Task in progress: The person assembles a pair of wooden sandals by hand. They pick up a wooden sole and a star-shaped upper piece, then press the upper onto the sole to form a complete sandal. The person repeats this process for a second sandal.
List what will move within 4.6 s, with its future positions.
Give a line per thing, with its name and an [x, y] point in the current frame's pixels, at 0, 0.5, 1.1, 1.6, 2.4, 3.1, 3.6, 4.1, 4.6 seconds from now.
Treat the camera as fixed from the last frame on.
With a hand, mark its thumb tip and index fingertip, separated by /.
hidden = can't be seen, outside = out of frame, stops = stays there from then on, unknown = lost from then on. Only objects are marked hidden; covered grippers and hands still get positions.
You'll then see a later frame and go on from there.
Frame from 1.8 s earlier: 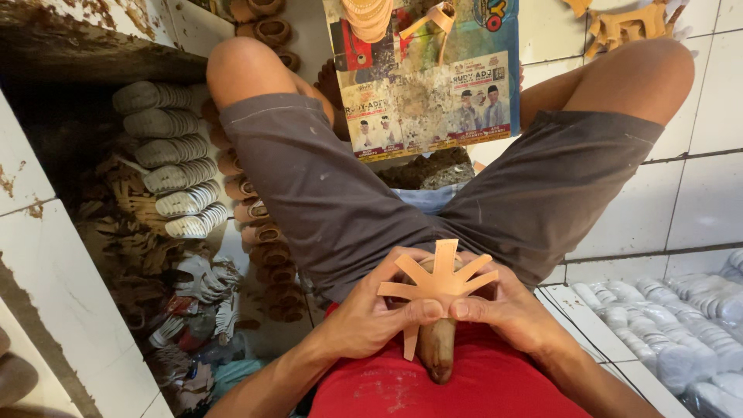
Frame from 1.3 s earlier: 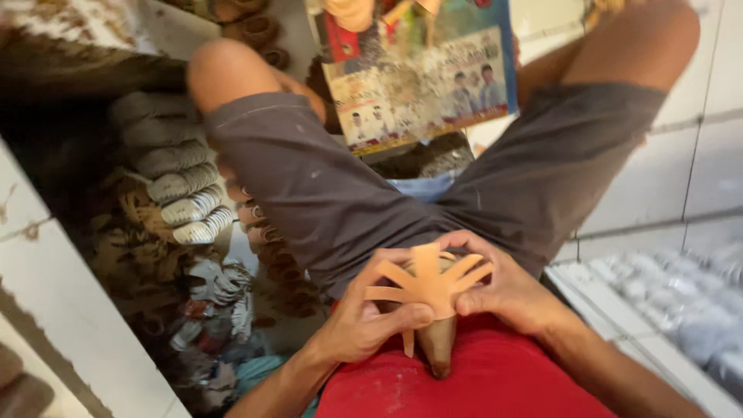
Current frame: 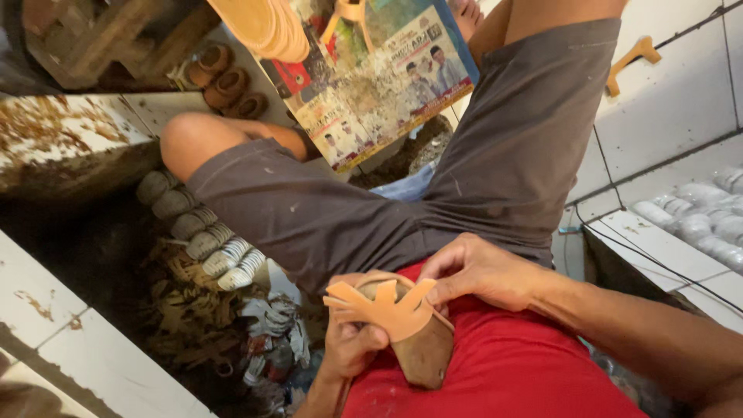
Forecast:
wooden shoe last with insole: [414, 333] [416, 337] [445, 324] [479, 310] [402, 263] [489, 296] [498, 304] [490, 319] [422, 318]
tan star-shaped sandal upper: [391, 310] [398, 325] [440, 284] [482, 283] [390, 221] [485, 273] [491, 285] [488, 311] [422, 281]
left hand: [385, 334]/[373, 280] [391, 347]/[375, 286] [432, 317]/[432, 254] [428, 294]/[434, 287] [365, 239]/[379, 213] [430, 274]/[439, 276] [435, 285]/[442, 285] [438, 307]/[446, 208] [411, 301]/[396, 242]
right hand: [431, 297]/[424, 297] [426, 308]/[413, 299] [456, 298]/[434, 261] [504, 291]/[480, 246] [393, 244]/[389, 207] [521, 263]/[486, 229] [537, 273]/[508, 249] [528, 307]/[499, 267] [427, 315]/[412, 211]

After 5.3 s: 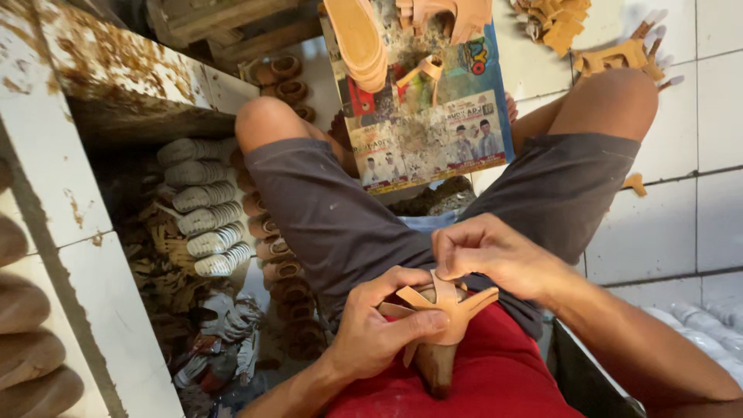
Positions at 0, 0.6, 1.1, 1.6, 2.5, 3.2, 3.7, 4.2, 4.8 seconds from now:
wooden shoe last with insole: [435, 346] [430, 343] [431, 344] [440, 369] [410, 335] [424, 361] [426, 334] [429, 343] [450, 339]
tan star-shaped sandal upper: [445, 312] [441, 311] [442, 320] [448, 370] [400, 309] [421, 349] [421, 308] [434, 323] [454, 314]
left hand: [440, 320]/[435, 288] [433, 325]/[429, 287] [439, 334]/[433, 291] [443, 390]/[437, 348] [382, 315]/[380, 280] [408, 370]/[409, 321] [414, 316]/[417, 281] [428, 343]/[430, 297] [454, 318]/[430, 279]
right hand: [446, 270]/[456, 279] [453, 279]/[445, 259] [470, 312]/[453, 292] [472, 372]/[458, 345] [423, 281]/[416, 281] [439, 316]/[354, 269] [459, 282]/[456, 279] [446, 305]/[427, 287] [475, 324]/[474, 237]

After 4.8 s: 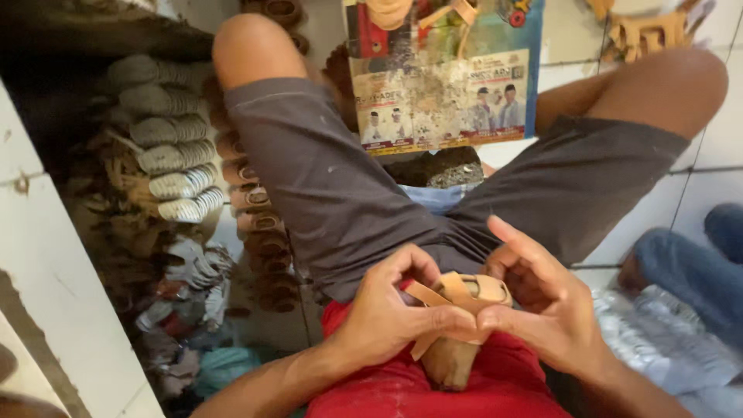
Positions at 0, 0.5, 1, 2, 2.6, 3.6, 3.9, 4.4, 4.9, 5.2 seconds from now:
wooden shoe last with insole: [456, 337] [463, 343] [456, 341] [453, 325] [467, 197] [436, 179] [423, 168] [348, 127] [386, 110] [435, 128]
tan star-shaped sandal upper: [463, 310] [466, 324] [458, 318] [449, 320] [469, 168] [420, 152] [402, 141] [315, 102] [357, 78] [407, 103]
tan heel and ankle strap piece: [457, 13] [457, 13] [457, 13] [457, 13] [457, 13] [457, 13] [457, 13] [463, 7] [461, 151] [460, 142]
left hand: [464, 315]/[440, 268] [448, 299]/[453, 282] [436, 301]/[451, 287] [457, 293]/[478, 282] [447, 143]/[477, 136] [374, 103]/[453, 122] [377, 141]/[415, 118] [314, 118]/[336, 98] [372, 90]/[392, 84] [423, 130]/[439, 112]
right hand: [483, 321]/[495, 227] [502, 341]/[518, 221] [483, 326]/[503, 218] [474, 312]/[474, 209] [469, 212]/[443, 212] [448, 214]/[472, 179] [461, 197]/[470, 153] outside [484, 181]/[489, 165] [479, 178]/[492, 138]

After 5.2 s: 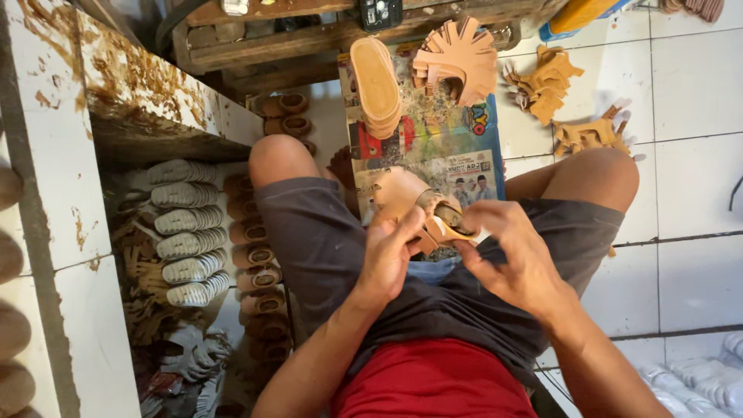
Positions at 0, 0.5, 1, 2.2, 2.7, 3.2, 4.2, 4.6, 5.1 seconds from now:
wooden shoe last with insole: [423, 209] [434, 215] [436, 223] [463, 167] [456, 182] [342, 219] [336, 219] stops
tan star-shaped sandal upper: [399, 192] [405, 200] [408, 208] [456, 145] [479, 159] [340, 234] stops
tan heel and ankle strap piece: [443, 219] [462, 232] [464, 235] [475, 194] [432, 207] [336, 210] [332, 207] stops
left hand: [414, 211]/[425, 197] [437, 228]/[444, 210] [439, 232]/[438, 206] [473, 208]/[452, 192] [422, 212]/[408, 197] [336, 223]/[328, 213] stops
right hand: [461, 247]/[467, 215] [455, 250]/[472, 215] [456, 253]/[471, 219] [506, 194]/[493, 186] [471, 222]/[479, 207] [345, 213]/[343, 204] [340, 208]/[335, 200] [339, 217]/[336, 207] [343, 220]/[338, 211]

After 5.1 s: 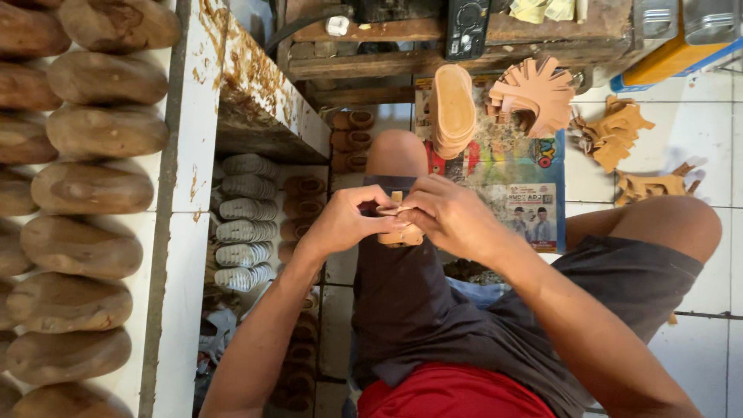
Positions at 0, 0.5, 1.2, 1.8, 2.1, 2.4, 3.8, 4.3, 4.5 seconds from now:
wooden shoe last with insole: [402, 219] [413, 222] [426, 252] [431, 244] [453, 228] [446, 198] [433, 222] [427, 222] [423, 223]
tan star-shaped sandal upper: [401, 233] [425, 223] [443, 257] [454, 248] [457, 205] [440, 178] [452, 230] [446, 231] [442, 233]
tan heel and ankle strap piece: [397, 209] [401, 217] [408, 249] [409, 246] [448, 259] [445, 209] [414, 223] [410, 226] [409, 227]
left hand: [399, 222]/[394, 215] [401, 239]/[395, 222] [402, 276]/[397, 263] [406, 273]/[395, 258] [416, 251]/[409, 253] [411, 232]/[453, 224] [414, 244]/[400, 232] stops
right hand: [411, 218]/[407, 209] [411, 235]/[412, 185] [419, 255]/[409, 217] [424, 222]/[412, 197] [464, 208]/[442, 180] [449, 157]/[430, 168] [439, 225]/[431, 189] [420, 202]/[417, 195] [418, 215]/[411, 205]

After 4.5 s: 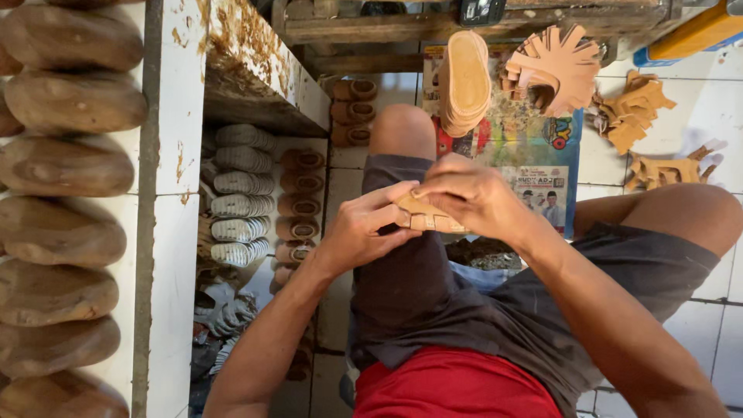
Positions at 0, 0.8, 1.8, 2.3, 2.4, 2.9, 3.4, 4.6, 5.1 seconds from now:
wooden shoe last with insole: [430, 210] [458, 174] [518, 146] [480, 146] [468, 150] [417, 148] [423, 173] [438, 190] [447, 201]
tan star-shaped sandal upper: [449, 221] [482, 146] [529, 116] [484, 112] [472, 116] [416, 122] [421, 152] [441, 222] [448, 231]
tan heel and ankle strap piece: [414, 214] [429, 206] [508, 172] [477, 179] [464, 183] [419, 175] [422, 193] [435, 166] [447, 179]
left hand: [415, 233]/[409, 219] [444, 215]/[408, 208] [503, 180]/[491, 118] [463, 140]/[471, 110] [455, 144]/[459, 117] [410, 153]/[408, 113] [409, 163]/[423, 144] [397, 163]/[449, 153] [409, 168]/[460, 160]
right hand: [425, 201]/[418, 191] [512, 183]/[523, 146] [511, 188]/[528, 138] [520, 154]/[506, 114] [492, 150]/[482, 112] [444, 135]/[426, 115] [441, 154]/[429, 132] [493, 239]/[504, 214] [475, 255]/[464, 260]

